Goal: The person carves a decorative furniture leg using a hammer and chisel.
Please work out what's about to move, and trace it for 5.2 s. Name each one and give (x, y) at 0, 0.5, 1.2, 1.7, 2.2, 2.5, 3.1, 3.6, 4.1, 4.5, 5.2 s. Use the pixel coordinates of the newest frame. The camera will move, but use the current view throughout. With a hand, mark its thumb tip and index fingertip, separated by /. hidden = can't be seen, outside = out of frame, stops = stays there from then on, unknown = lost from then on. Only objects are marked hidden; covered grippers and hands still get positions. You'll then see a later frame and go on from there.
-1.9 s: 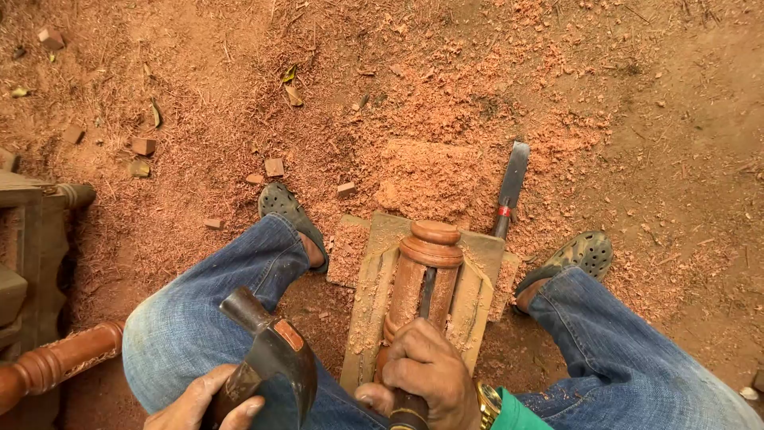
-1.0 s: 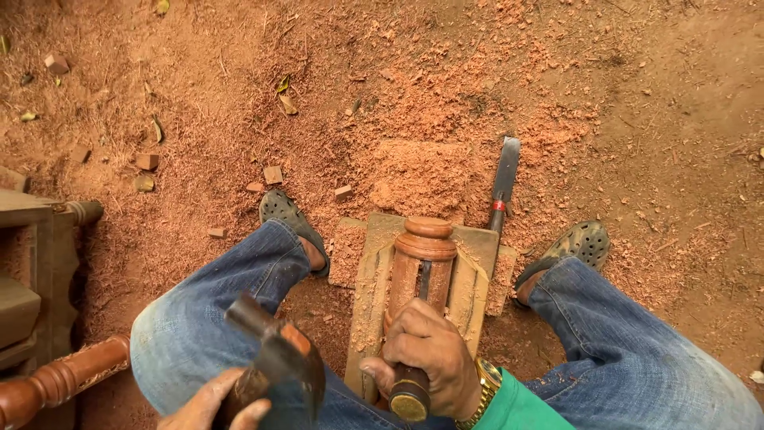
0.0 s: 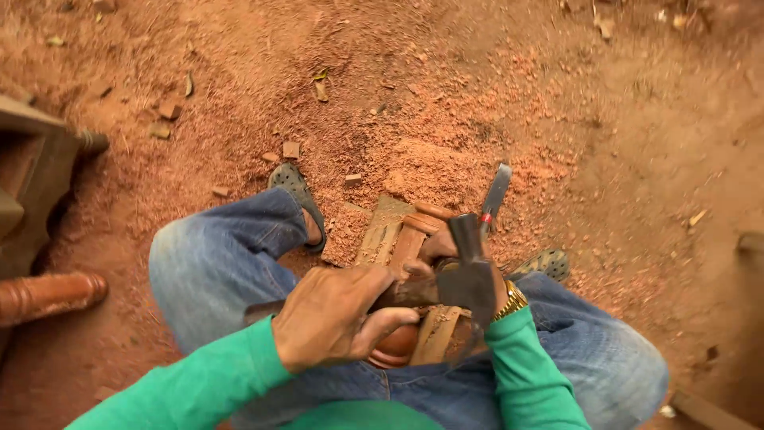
claw hammer with dark wooden handle: (412, 293) (412, 284) (406, 258) (354, 232) (277, 226) (279, 218) (414, 329) (430, 305) (394, 273) (395, 263) (329, 205)
narrow chisel with brass-ringed wooden handle: (444, 263) hidden hidden (410, 311) (461, 262) (452, 262) (441, 275) hidden hidden hidden (402, 317)
left hand: (407, 317)/(396, 283) (406, 307)/(394, 277) (415, 282)/(393, 246) (360, 250)/(351, 252) (277, 207)/(294, 232) (281, 208)/(297, 233) (419, 343)/(394, 309) (418, 319)/(405, 287) (391, 287)/(373, 255) (393, 275)/(381, 261) (335, 172)/(342, 196)
right hand: (412, 267)/(429, 263) (436, 260)/(437, 246) (440, 214)/(473, 204) (395, 326)/(397, 321) (444, 267)/(456, 269) (431, 268)/(444, 269) (424, 278)/(430, 275) (467, 232)/(440, 215) (466, 227)/(446, 218) (410, 258)/(406, 261) (352, 337)/(382, 339)

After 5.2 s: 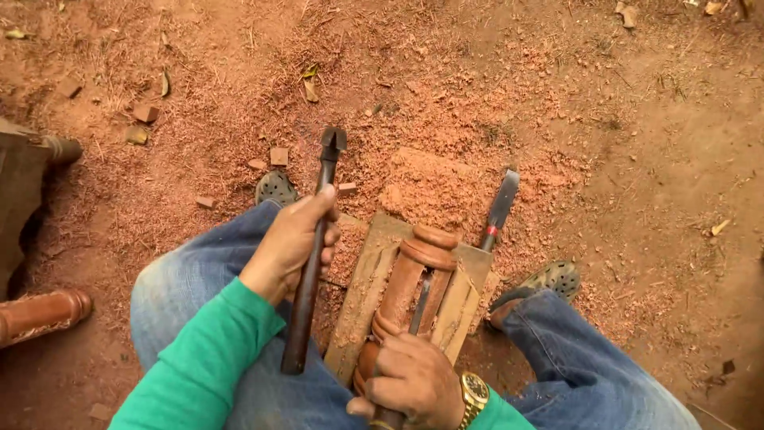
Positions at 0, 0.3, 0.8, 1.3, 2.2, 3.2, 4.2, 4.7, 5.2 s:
claw hammer with dark wooden handle: (318, 227) (326, 224) (318, 223) (320, 224) (344, 217) (345, 213) (422, 420) (411, 405) outside
narrow chisel with brass-ringed wooden handle: (403, 370) (407, 359) (517, 289) (478, 284) (460, 282) (453, 316) (433, 331) (422, 362) (430, 343)
left hand: (325, 188)/(333, 215) (337, 190)/(341, 215) (334, 178)/(333, 205) (337, 183)/(335, 208) (365, 211)/(359, 213) (363, 208)/(357, 215) outside/(423, 388) outside/(430, 390) outside
right hand: (348, 400)/(380, 394) (352, 396)/(380, 386) (536, 292)/(523, 269) (492, 267)/(476, 255) (438, 261)/(437, 263) (411, 323)/(433, 328) (428, 330)/(413, 307) (376, 354)/(384, 341) (398, 354)/(413, 313)

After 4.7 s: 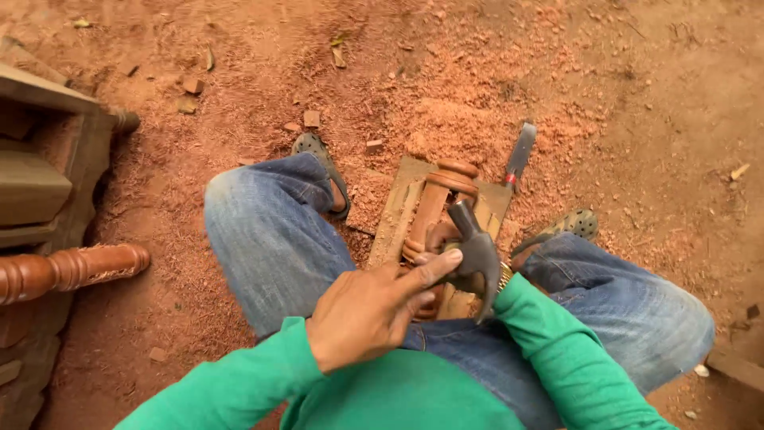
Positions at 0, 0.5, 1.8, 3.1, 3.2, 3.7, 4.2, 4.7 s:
claw hammer with dark wooden handle: (439, 272) (451, 285) (321, 257) (359, 252) (371, 248) (424, 281) (470, 296) (427, 272)
narrow chisel with brass-ringed wooden handle: (449, 248) (456, 250) (442, 256) (465, 247) (464, 250) (466, 249) (468, 248) (456, 246)
left hand: (427, 299)/(456, 256) (431, 323)/(454, 275) (321, 283)/(317, 236) (351, 279)/(357, 228) (364, 282)/(373, 228) (406, 319)/(426, 259) (426, 326)/(455, 274) (407, 301)/(436, 257)
right hand: (407, 244)/(414, 232) (427, 263)/(439, 221) (416, 261)/(436, 264) (435, 255)/(450, 258) (431, 257)/(445, 260) (469, 220)/(438, 224) (467, 248)/(445, 246) (444, 265)/(435, 255)

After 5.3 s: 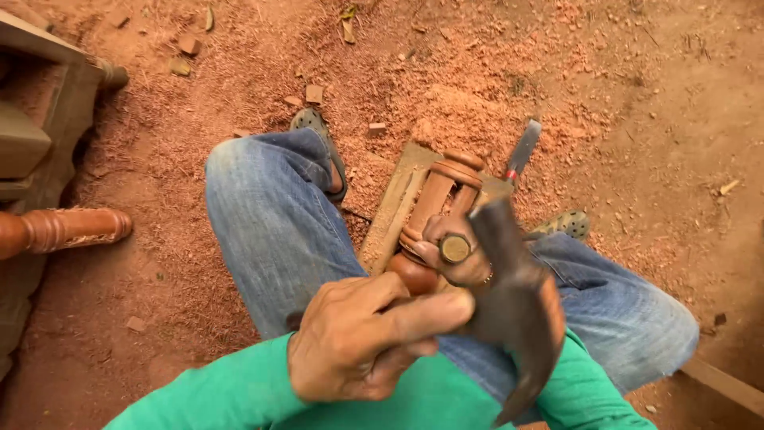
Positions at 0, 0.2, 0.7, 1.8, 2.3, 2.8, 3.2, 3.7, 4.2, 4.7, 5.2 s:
claw hammer with dark wooden handle: (463, 320) (443, 271) (330, 230) (338, 225) (440, 249) (477, 306) (452, 289) (416, 243) (360, 217) (399, 198) (471, 183)
narrow chisel with brass-ringed wooden handle: (451, 247) (462, 237) (483, 219) (481, 255) (471, 258) (461, 260) (449, 252) (487, 229) (529, 204) (500, 212) (479, 217)
left hand: (436, 343)/(458, 308) (414, 300)/(446, 258) (327, 250)/(330, 206) (334, 246)/(336, 205) (423, 280)/(440, 231) (443, 316)/(472, 271) (431, 309)/(451, 273) (405, 265)/(417, 237) (356, 234)/(362, 194) (395, 220)/(400, 178) (455, 210)/(480, 158)
right hand: (424, 241)/(433, 226) (416, 245)/(432, 231) (470, 196)/(479, 209) (448, 255)/(464, 262) (446, 258)/(456, 211) (431, 260)/(447, 256) (420, 254)/(431, 215) (435, 243)/(444, 230) (522, 213)/(526, 188) (475, 208)/(481, 212) (453, 216)/(487, 172)

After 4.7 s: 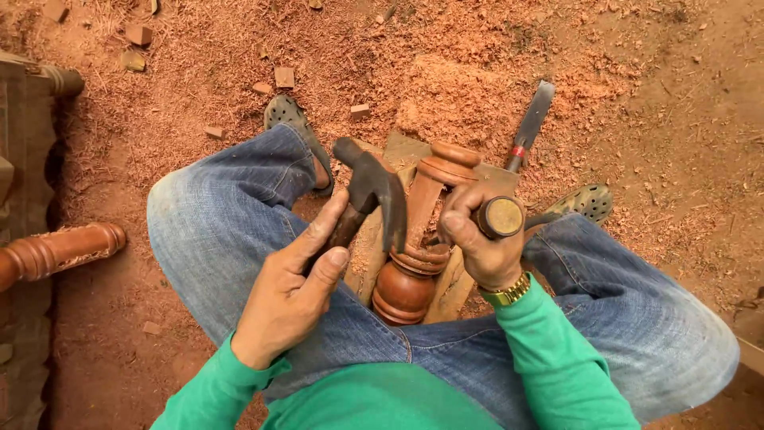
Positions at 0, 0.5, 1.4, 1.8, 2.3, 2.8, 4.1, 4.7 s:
claw hammer with dark wooden handle: (346, 227) (416, 236) (367, 237) (377, 230) (443, 229) (469, 235) (211, 272) (214, 268)
narrow chisel with brass-ringed wooden handle: (480, 222) (459, 222) (450, 273) (483, 233) (495, 221) (474, 250) (523, 228) (509, 228)
left hand: (344, 258)/(345, 198) (397, 277)/(424, 199) (364, 265)/(371, 199) (371, 263)/(379, 197) (424, 266)/(454, 193) (447, 263)/(506, 210) (218, 265)/(197, 202) (213, 267)/(208, 212)
right hand: (448, 221)/(458, 224) (425, 226)/(465, 161) (413, 259)/(430, 267) (451, 240)/(461, 241) (469, 223)/(481, 159) (436, 238)/(442, 184) (508, 217)/(513, 226) (489, 229)/(500, 228)

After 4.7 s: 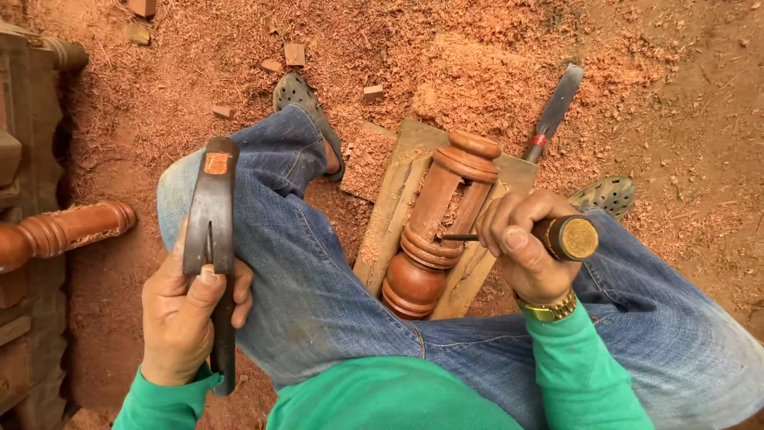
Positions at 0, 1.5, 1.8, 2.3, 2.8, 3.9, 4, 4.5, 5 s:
claw hammer with dark wooden handle: (220, 272) (401, 221) (487, 223) (511, 226) (472, 247) (425, 208) (423, 209) (459, 228) (472, 218)
narrow chisel with brass-ringed wooden handle: (531, 236) (503, 218) (490, 225) (509, 211) (489, 231) (500, 212) (497, 209) (487, 223) (487, 206)
left hand: (219, 272)/(212, 213) (387, 266)/(421, 165) (472, 241)/(520, 188) (468, 259)/(522, 194) (445, 266)/(495, 211) (406, 240)/(436, 175) (405, 240)/(436, 175) (435, 250)/(481, 193) (437, 260)/(480, 183)
right hand: (510, 237)/(521, 235) (479, 207)/(482, 194) (475, 214)/(474, 157) (467, 221)/(487, 160) (458, 225)/(475, 177) (473, 208)/(484, 198) (467, 208)/(472, 195) (454, 217)/(476, 167) (474, 220)/(470, 201)

